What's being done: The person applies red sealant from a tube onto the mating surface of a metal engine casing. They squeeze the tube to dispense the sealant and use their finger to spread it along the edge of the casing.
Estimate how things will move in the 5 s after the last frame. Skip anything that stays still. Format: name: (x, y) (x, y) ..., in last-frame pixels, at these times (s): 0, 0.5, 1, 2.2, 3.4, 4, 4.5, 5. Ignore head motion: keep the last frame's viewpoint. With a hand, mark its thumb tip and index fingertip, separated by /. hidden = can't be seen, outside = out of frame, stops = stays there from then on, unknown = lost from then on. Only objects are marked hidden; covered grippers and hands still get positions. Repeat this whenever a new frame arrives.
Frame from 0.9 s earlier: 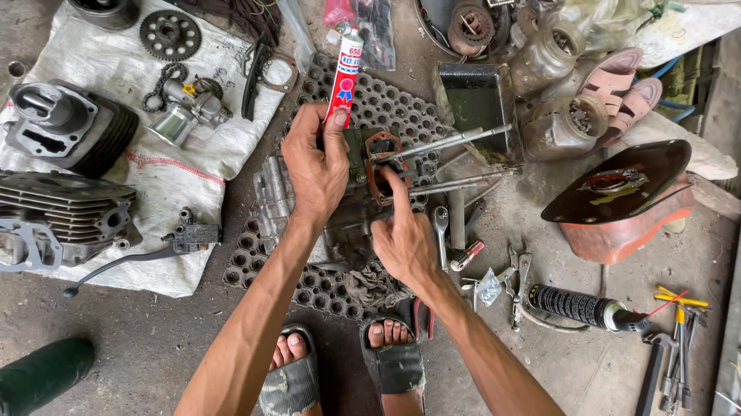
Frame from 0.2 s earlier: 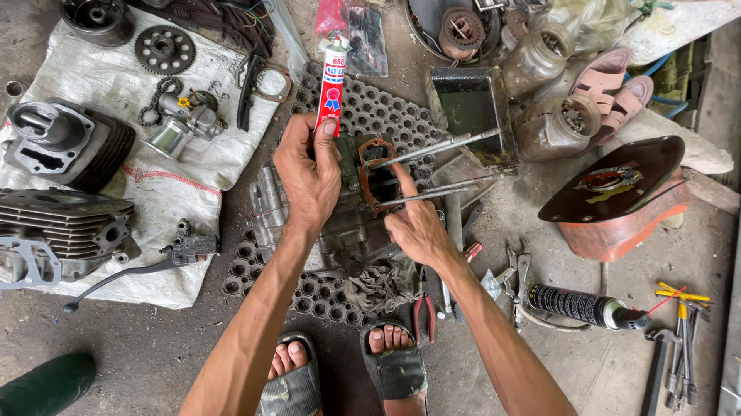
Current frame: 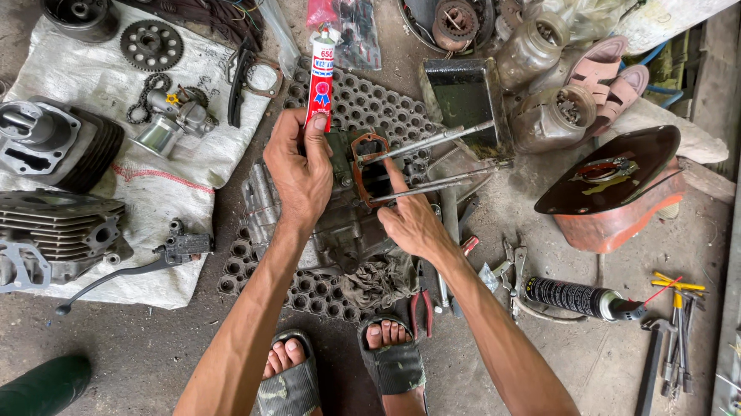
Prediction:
red and white sealant tube: (321, 84) (319, 84) (320, 83) (321, 84) (328, 87) (398, 273) (413, 271) (436, 276)
left hand: (318, 115)/(326, 130) (317, 115)/(325, 130) (317, 114)/(325, 129) (316, 115)/(324, 129) (321, 121)/(327, 132) (390, 296)/(389, 301) (399, 293)/(396, 299) (400, 278)/(386, 258)
right hand: (388, 212)/(386, 156) (385, 211)/(383, 157) (383, 208)/(373, 156) (377, 207)/(364, 154) (414, 247)/(425, 203) (406, 288)/(456, 225) (414, 288)/(421, 239) (435, 287)/(480, 237)

